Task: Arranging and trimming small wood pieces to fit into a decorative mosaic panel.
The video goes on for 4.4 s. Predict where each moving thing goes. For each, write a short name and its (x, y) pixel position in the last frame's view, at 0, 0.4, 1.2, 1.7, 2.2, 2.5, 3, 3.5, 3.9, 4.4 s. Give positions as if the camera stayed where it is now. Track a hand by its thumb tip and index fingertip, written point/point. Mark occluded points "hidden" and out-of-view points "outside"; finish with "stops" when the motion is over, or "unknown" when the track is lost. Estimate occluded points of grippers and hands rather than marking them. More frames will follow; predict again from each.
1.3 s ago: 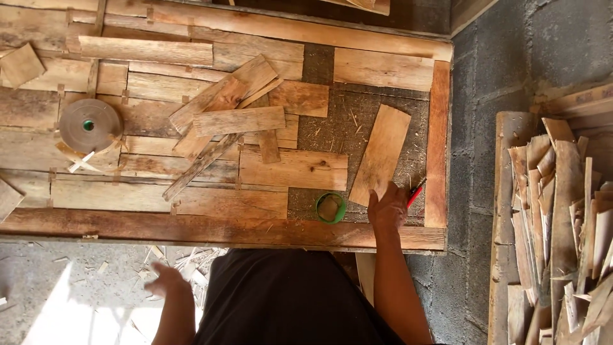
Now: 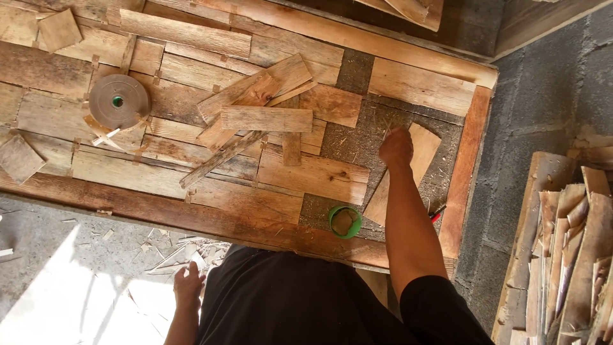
wide light rectangular wood veneer piece: (410, 169) (410, 169) (410, 169) (410, 169) (410, 169) (410, 169) (410, 169) (410, 169) (410, 169) (411, 204)
thin wood splinters: hidden hidden (372, 141) (356, 154) hidden hidden hidden (199, 247) hidden hidden
left hand: (192, 261)/(184, 268) (200, 258)/(205, 263) (205, 268)/(208, 273) (209, 270)/(212, 276) (207, 266)/(212, 269) (197, 257)/(206, 261) (233, 227)/(240, 231) (191, 247)/(192, 247) (170, 231)/(157, 243) (201, 228)/(176, 224)
right hand: (390, 137)/(393, 136) (384, 132)/(394, 135) (377, 148)/(381, 145) (375, 155)/(366, 157) (347, 150)/(346, 151) (348, 158)/(343, 151) (242, 242)/(246, 236) (243, 248)/(242, 228) (334, 218)/(337, 208) (388, 210)/(431, 207)

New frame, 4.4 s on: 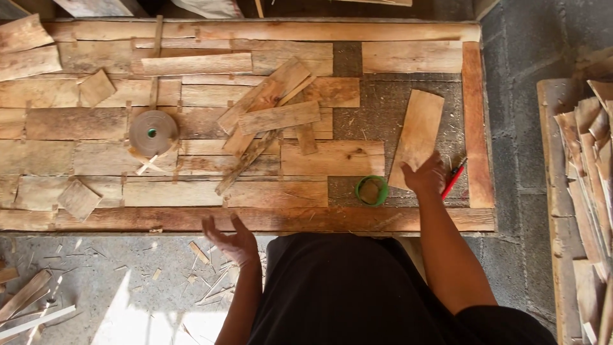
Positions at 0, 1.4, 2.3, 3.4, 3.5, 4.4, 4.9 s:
wide light rectangular wood veneer piece: (417, 140) (394, 117) (387, 114) (387, 114) (387, 113) (389, 117) (383, 116)
left hand: (234, 214)/(212, 214) (347, 158)/(336, 138) (346, 154)/(336, 134) (347, 153)/(336, 133) (347, 152)/(336, 133) (347, 142)/(343, 134) (346, 138)/(340, 134)
right hand: (401, 165)/(441, 152) (422, 140)/(397, 108) (416, 135)/(392, 105) (399, 134)/(386, 106) (392, 132)/(382, 107) (387, 132)/(378, 110) (383, 132)/(387, 108)

